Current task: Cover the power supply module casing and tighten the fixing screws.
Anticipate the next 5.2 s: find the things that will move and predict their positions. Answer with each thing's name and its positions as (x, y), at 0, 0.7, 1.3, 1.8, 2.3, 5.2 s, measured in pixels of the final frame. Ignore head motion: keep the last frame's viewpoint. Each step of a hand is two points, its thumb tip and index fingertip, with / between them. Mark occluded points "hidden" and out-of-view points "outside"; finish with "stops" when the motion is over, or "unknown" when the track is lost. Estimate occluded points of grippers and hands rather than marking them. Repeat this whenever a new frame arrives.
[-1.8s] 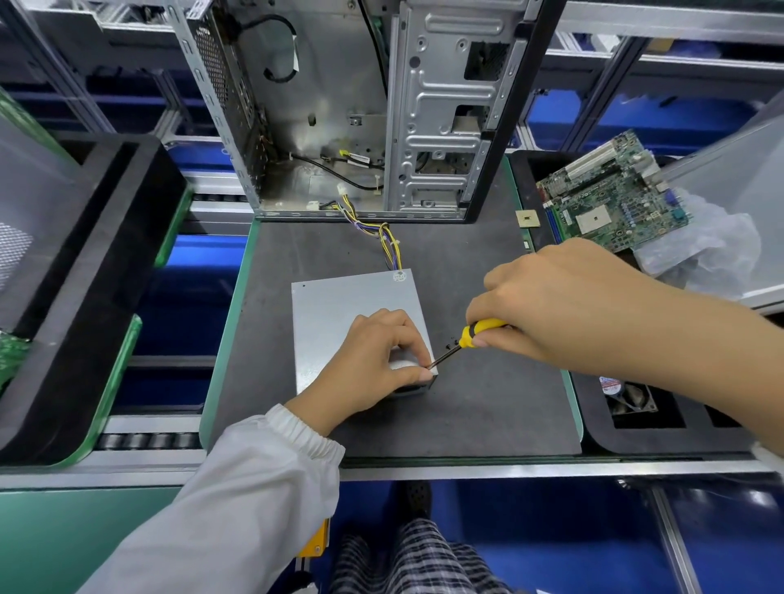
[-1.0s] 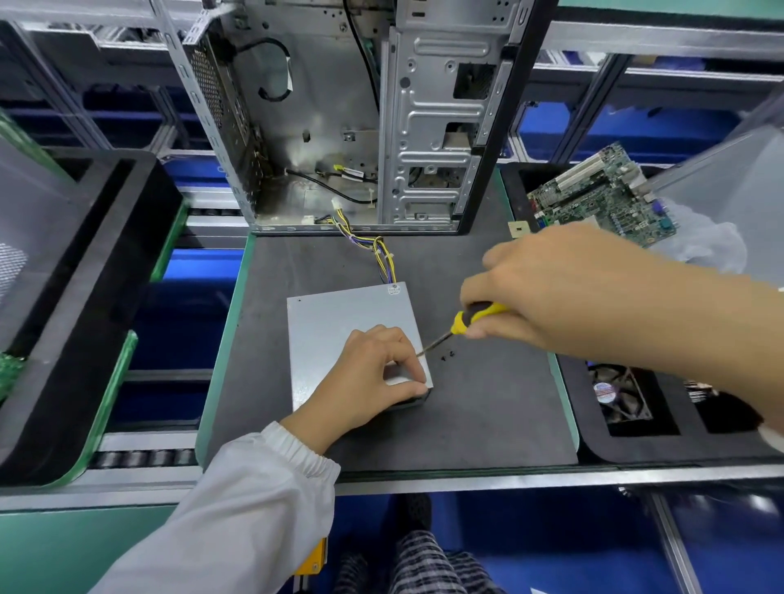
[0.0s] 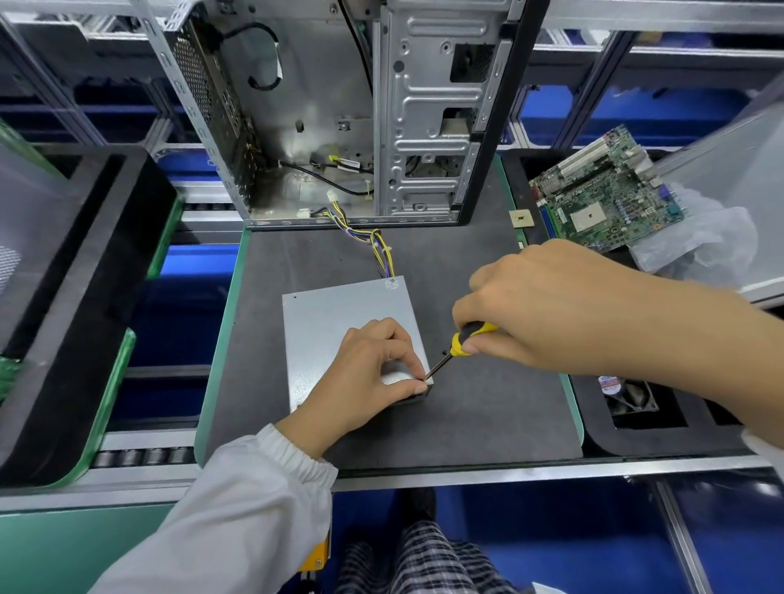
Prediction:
yellow and black screwdriver: (459, 345) (451, 339) (446, 342) (423, 338) (431, 342) (467, 332)
left hand: (428, 385)/(424, 378) (430, 387)/(426, 379) (433, 378)/(432, 375) (432, 358)/(440, 357) (444, 359)/(461, 352) (453, 291)/(458, 289)
right hand: (449, 339)/(459, 323) (446, 323)/(456, 302) (437, 327)/(462, 301) (454, 308)/(422, 303) (445, 299)/(448, 295) (431, 307)/(450, 286)

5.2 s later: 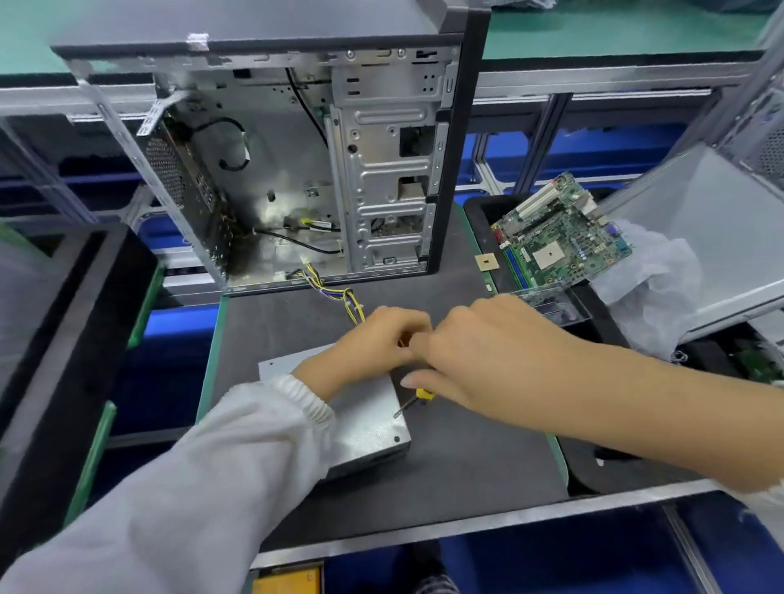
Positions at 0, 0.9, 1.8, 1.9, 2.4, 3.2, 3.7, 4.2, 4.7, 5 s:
yellow and black screwdriver: (424, 393) (278, 278) (273, 272) (271, 272) (257, 271) (271, 315) (270, 320) (246, 322) (250, 317) (243, 315)
small black screw: hidden (276, 319) (246, 310) (246, 310) (227, 302) (282, 360) stops
left hand: (418, 346)/(423, 342) (255, 327)/(266, 318) (238, 308)/(249, 291) (237, 309)/(247, 292) (229, 306)/(247, 286) (282, 367)/(278, 348) (275, 363)/(276, 353) (274, 365)/(277, 354) (273, 364)/(273, 358) (269, 353)/(271, 348)
right hand: (387, 374)/(407, 348) (264, 269)/(286, 275) (264, 252)/(295, 269) (264, 252)/(294, 267) (247, 255)/(282, 267) (251, 309)/(279, 301) (247, 313)/(277, 302) (228, 314)/(260, 287) (251, 305)/(240, 292) (235, 311)/(237, 275)

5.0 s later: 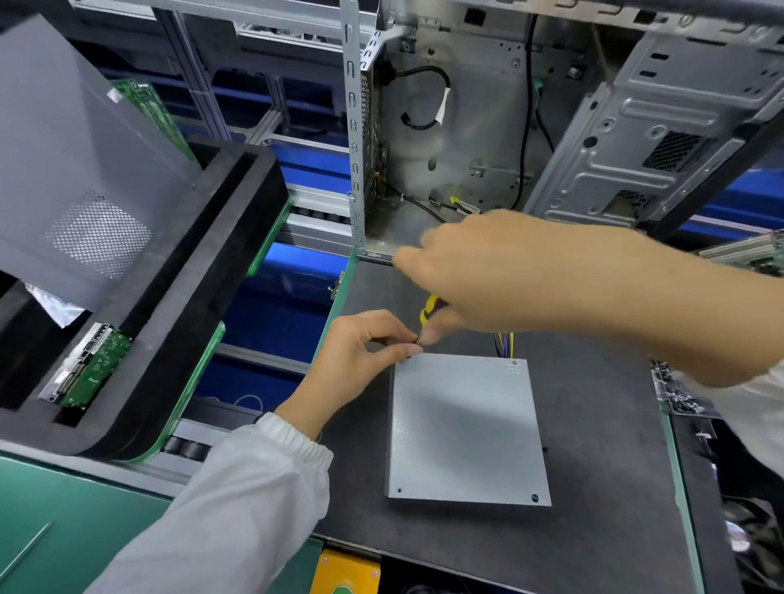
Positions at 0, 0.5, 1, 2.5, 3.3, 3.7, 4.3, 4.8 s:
yellow and black screwdriver: (429, 312) (409, 315) (417, 317) (433, 321) (736, 386) (713, 386) (519, 462) (511, 461)
small black screw: (545, 449) (545, 449) (545, 449) (545, 449) hidden hidden (419, 432) (415, 455)
left hand: (416, 348)/(418, 342) (409, 343)/(418, 340) (425, 340)/(427, 315) (422, 338)/(429, 330) (537, 427)/(533, 411) (575, 419)/(575, 416) (414, 439)/(418, 439) (412, 434)/(412, 430)
right hand: (416, 302)/(440, 266) (417, 271)/(403, 269) (410, 273)/(452, 260) (408, 279)/(461, 270) (735, 378)/(773, 376) (714, 377)/(745, 374) (517, 461)/(540, 441) (507, 458)/(538, 447)

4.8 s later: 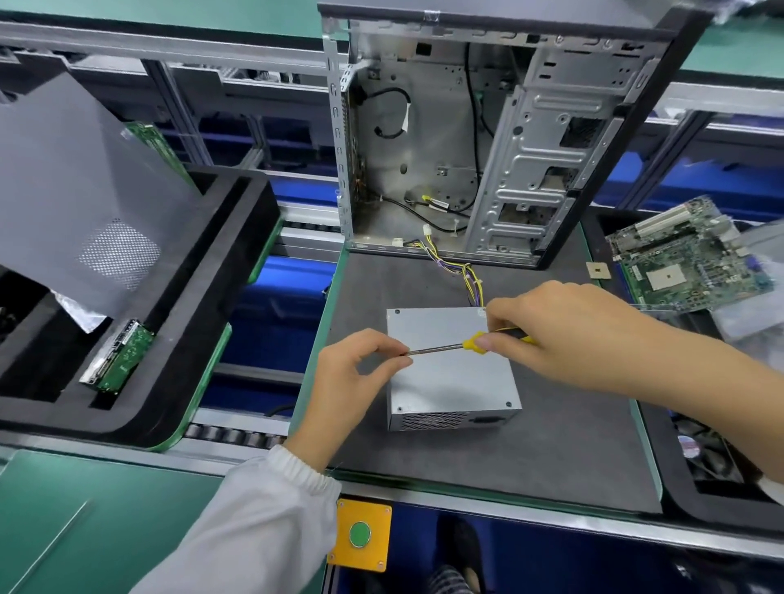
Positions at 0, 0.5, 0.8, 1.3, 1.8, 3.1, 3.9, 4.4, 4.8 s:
yellow and black screwdriver: (475, 343) (471, 346) (464, 360) (452, 379) (454, 382) (423, 385) (399, 378) stops
small black screw: (407, 354) (406, 369) (401, 383) (392, 408) (398, 405) (399, 409) (392, 416) stops
left hand: (405, 357)/(404, 352) (407, 373)/(409, 356) (409, 399)/(408, 361) (407, 415)/(400, 394) (401, 409)/(401, 404) (406, 412)/(402, 409) (420, 390)/(420, 368) (420, 391)/(422, 377) (425, 393)/(426, 375)
right hand: (470, 335)/(495, 335) (462, 328)/(487, 334) (453, 345)/(484, 345) (441, 367)/(475, 364) (445, 371)/(477, 366) (420, 370)/(430, 347) (385, 322)/(407, 332) (395, 319)/(430, 322) (387, 319)/(430, 323)

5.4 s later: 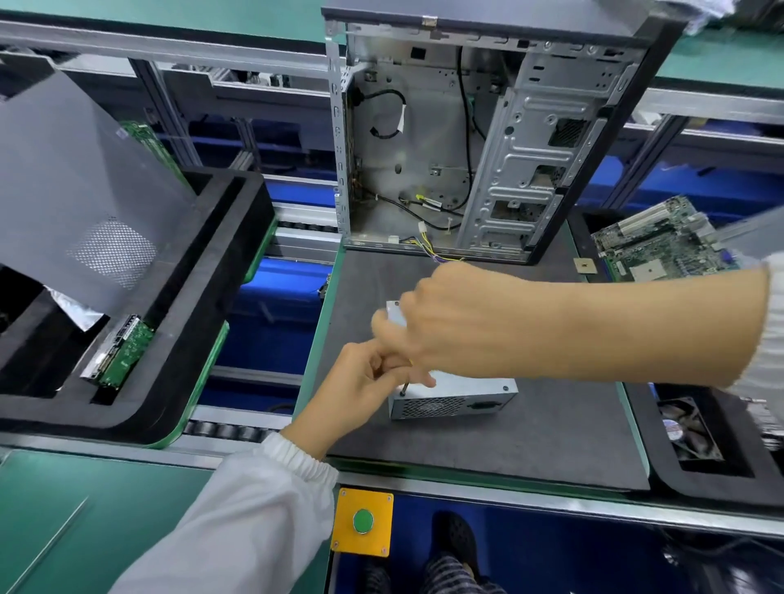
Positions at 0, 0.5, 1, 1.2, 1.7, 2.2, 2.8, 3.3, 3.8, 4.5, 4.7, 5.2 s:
yellow and black screwdriver: (408, 374) (436, 345) (414, 352) (402, 379) (417, 346) (406, 355) (402, 346) (425, 362) (460, 346) (494, 429) (521, 435) (672, 420)
left hand: (417, 365)/(428, 367) (422, 381)/(417, 383) (424, 374)/(421, 373) (417, 367)/(419, 373) (412, 366)/(426, 371) (415, 369)/(402, 368) (404, 361)/(410, 361) (403, 385)/(408, 382) (361, 438)/(356, 437) (364, 523)/(349, 519) (366, 521)/(347, 519) (585, 410)/(573, 445)
right hand: (430, 317)/(444, 323) (417, 334)/(458, 355) (400, 344)/(424, 358) (419, 332)/(417, 325) (434, 334)/(410, 327) (432, 324)/(418, 324) (414, 332)/(387, 325) (406, 369)/(440, 331) (447, 346)/(461, 370) (486, 433)/(483, 455) (512, 437)/(507, 462) (663, 426)/(655, 445)

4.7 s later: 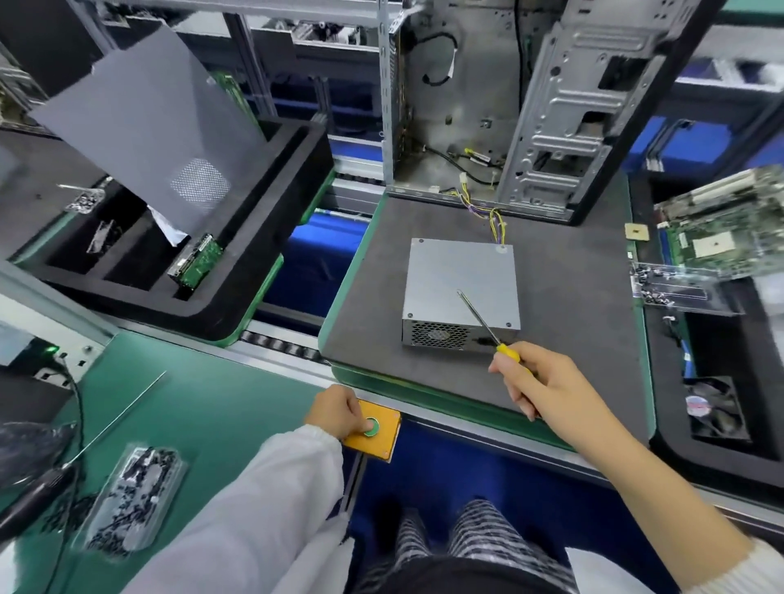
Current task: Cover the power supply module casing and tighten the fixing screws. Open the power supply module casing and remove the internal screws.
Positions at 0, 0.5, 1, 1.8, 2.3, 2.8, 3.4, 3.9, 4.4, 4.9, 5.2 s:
yellow and black screwdriver: (506, 354) (659, 357) outside outside outside outside outside outside outside outside outside
left hand: (373, 429)/(356, 420) (578, 346)/(557, 372) outside outside outside outside outside outside outside outside outside
right hand: (496, 353)/(490, 376) (646, 359)/(638, 380) outside outside outside outside outside outside outside outside outside

